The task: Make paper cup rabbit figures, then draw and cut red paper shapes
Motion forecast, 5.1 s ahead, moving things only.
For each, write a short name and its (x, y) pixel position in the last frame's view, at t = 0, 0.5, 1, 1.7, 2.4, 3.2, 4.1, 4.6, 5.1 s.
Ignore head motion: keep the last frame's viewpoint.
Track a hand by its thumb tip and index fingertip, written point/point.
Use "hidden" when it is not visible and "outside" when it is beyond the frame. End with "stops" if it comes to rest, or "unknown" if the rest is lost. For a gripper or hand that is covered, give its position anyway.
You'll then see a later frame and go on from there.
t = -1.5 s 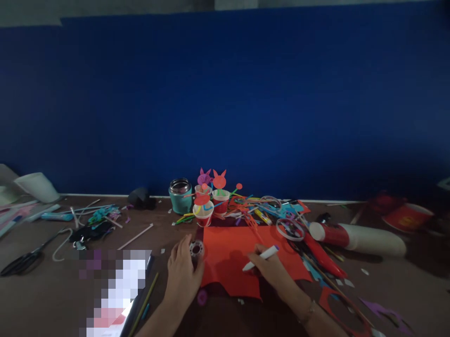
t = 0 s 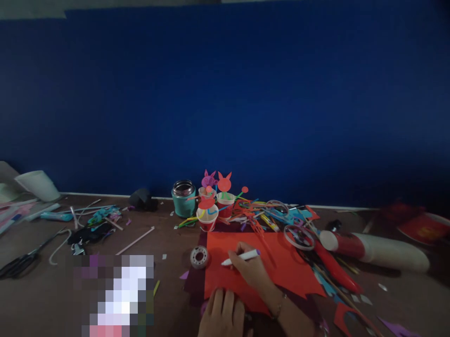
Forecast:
white marker with purple end: (240, 258) (238, 260) (240, 260) (242, 258) (239, 260) (235, 263) (233, 264) stops
left hand: (247, 320)/(239, 298) (248, 322)/(241, 299) (247, 319)/(239, 299) (251, 321)/(239, 298) (250, 320)/(240, 298) (251, 325)/(240, 298) (250, 323)/(240, 299) (252, 325)/(241, 301) (253, 328)/(241, 300)
right hand: (229, 251)/(236, 259) (227, 254)/(234, 262) (228, 254)/(236, 262) (231, 252)/(238, 261) (228, 254)/(235, 261) (223, 257)/(230, 263) (221, 259)/(228, 264) (220, 261)/(226, 265) (218, 262)/(224, 266)

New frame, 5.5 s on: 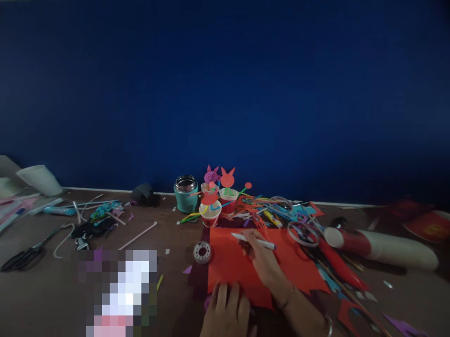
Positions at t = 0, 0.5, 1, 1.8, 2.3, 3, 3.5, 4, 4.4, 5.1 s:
white marker with purple end: (253, 241) (268, 261) (251, 258) (248, 257) (247, 257) (271, 254) (268, 279) (270, 276) (270, 277) (249, 274)
left hand: (256, 322)/(245, 296) (263, 328)/(251, 301) (264, 331)/(253, 304) (262, 330)/(253, 308) (265, 336)/(254, 309) (226, 296)/(234, 291) (236, 309)/(238, 295) (233, 324)/(242, 305) (235, 325)/(240, 308) (237, 327)/(240, 312)
right hand: (244, 232)/(244, 239) (252, 249)/(259, 263) (237, 252)/(245, 258) (236, 253)/(244, 259) (233, 252)/(241, 259) (257, 245)/(262, 260) (251, 265)/(258, 277) (252, 264)/(262, 277) (250, 266)/(262, 277) (234, 264)/(243, 273)

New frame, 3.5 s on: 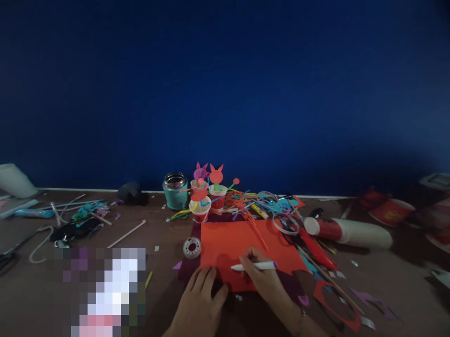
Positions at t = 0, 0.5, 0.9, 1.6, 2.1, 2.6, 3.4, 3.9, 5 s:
white marker with purple end: (254, 267) (256, 264) (256, 265) (237, 264) (235, 267) (233, 266) (255, 260) (255, 270) (257, 262)
left hand: (225, 297)/(226, 284) (222, 311)/(230, 293) (224, 312)/(229, 296) (226, 313)/(228, 300) (226, 313)/(229, 299) (224, 311)/(228, 300) (226, 314)/(230, 297) (223, 314)/(229, 299) (223, 314)/(232, 297)
right hand: (239, 255)/(245, 266) (239, 254)/(248, 266) (238, 256)/(249, 266) (222, 255)/(231, 264) (222, 260)/(230, 268) (220, 260)/(228, 267) (240, 252)/(248, 262) (238, 260)/(248, 270) (242, 253)/(246, 264)

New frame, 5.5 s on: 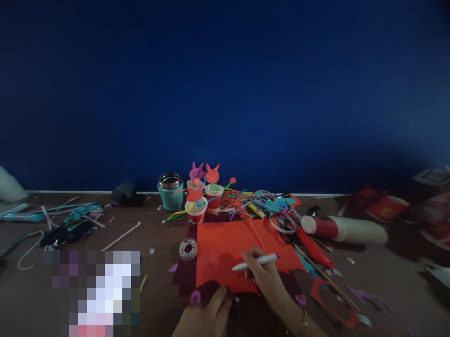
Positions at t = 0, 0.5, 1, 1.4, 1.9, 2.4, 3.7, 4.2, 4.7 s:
white marker with purple end: (256, 262) (254, 267) (257, 264) (258, 264) (251, 270) (251, 269) (249, 273) stops
right hand: (242, 249)/(248, 264) (238, 257)/(249, 268) (244, 259)/(253, 266) (244, 257)/(255, 265) (235, 260)/(245, 268) (234, 261)/(242, 269) (235, 268)/(243, 273) stops

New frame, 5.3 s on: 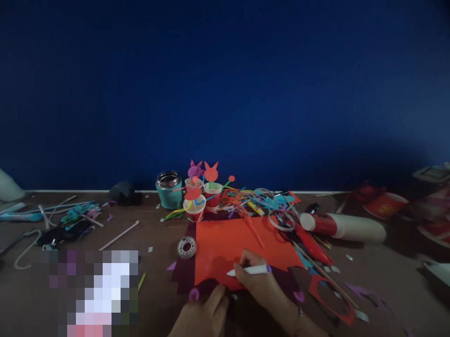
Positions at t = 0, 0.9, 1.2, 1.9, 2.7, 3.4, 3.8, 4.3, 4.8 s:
white marker with purple end: (249, 271) (248, 271) (248, 271) (248, 270) (248, 270) (249, 271) (249, 270) (261, 267) (261, 274)
right hand: (235, 266)/(243, 271) (234, 265)/(242, 271) (234, 265)/(242, 271) (235, 265)/(242, 270) (235, 266)/(243, 271) (236, 266)/(243, 272) (236, 265)/(243, 270) (245, 262)/(253, 267) (246, 267)/(255, 274)

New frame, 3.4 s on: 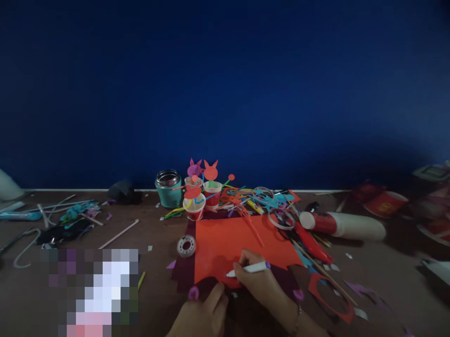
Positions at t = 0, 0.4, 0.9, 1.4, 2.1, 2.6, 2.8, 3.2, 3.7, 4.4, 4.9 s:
white marker with purple end: (248, 270) (249, 269) (260, 265) (261, 272) stops
right hand: (235, 265)/(243, 270) (235, 263)/(243, 269) (245, 261)/(253, 265) (246, 265)/(255, 272) stops

